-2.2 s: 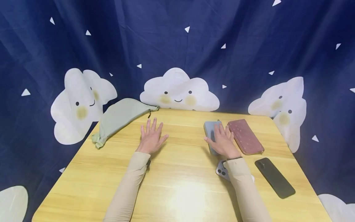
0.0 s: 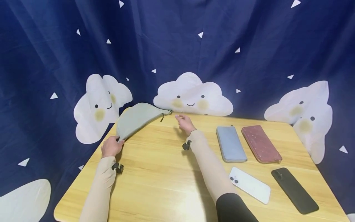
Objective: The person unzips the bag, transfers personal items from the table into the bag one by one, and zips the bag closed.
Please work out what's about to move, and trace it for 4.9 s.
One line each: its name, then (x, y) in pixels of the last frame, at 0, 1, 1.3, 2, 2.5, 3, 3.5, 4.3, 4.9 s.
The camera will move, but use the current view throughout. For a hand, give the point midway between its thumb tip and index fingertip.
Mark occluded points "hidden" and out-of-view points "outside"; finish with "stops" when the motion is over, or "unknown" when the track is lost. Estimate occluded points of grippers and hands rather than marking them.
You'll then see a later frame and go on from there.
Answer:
pale green zippered waist bag: (137, 118) (141, 124) (142, 125) (145, 127) (150, 129) (156, 130) (161, 129) (158, 130) (158, 129)
left hand: (120, 139) (118, 147) (118, 148) (121, 147) (124, 148) (130, 146) (155, 124) (184, 134) (187, 134)
right hand: (176, 115) (176, 115) (175, 117) (176, 123) (181, 126) (188, 128) (191, 129) (194, 126) (193, 126)

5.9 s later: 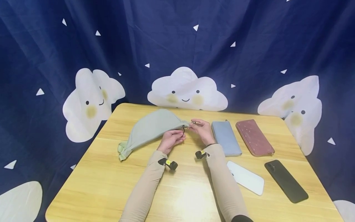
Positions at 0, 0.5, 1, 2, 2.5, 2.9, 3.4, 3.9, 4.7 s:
pale green zippered waist bag: (153, 126) (153, 126) (153, 126) (158, 126) (159, 126) (160, 125) (160, 125) stops
right hand: (190, 122) (190, 123) (191, 123) (195, 122) (195, 121) (196, 121) (197, 121) stops

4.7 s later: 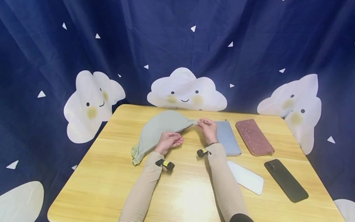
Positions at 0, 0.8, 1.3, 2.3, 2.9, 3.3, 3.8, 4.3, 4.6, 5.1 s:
left hand: (180, 136) (179, 137) (178, 138) (177, 138) (176, 139) (176, 139) (175, 140) stops

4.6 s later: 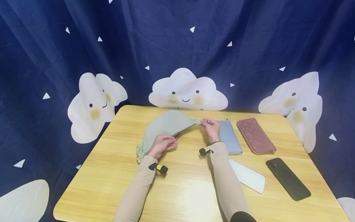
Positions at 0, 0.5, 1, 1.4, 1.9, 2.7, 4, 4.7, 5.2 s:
left hand: (174, 140) (174, 141) (173, 141) (172, 142) (172, 142) (170, 143) (168, 144) stops

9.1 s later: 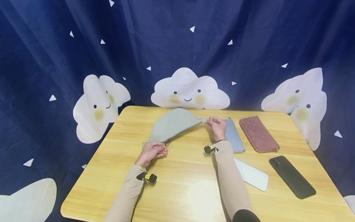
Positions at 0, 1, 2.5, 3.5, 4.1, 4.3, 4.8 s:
left hand: (164, 147) (162, 148) (158, 150) (157, 151) (155, 151) stops

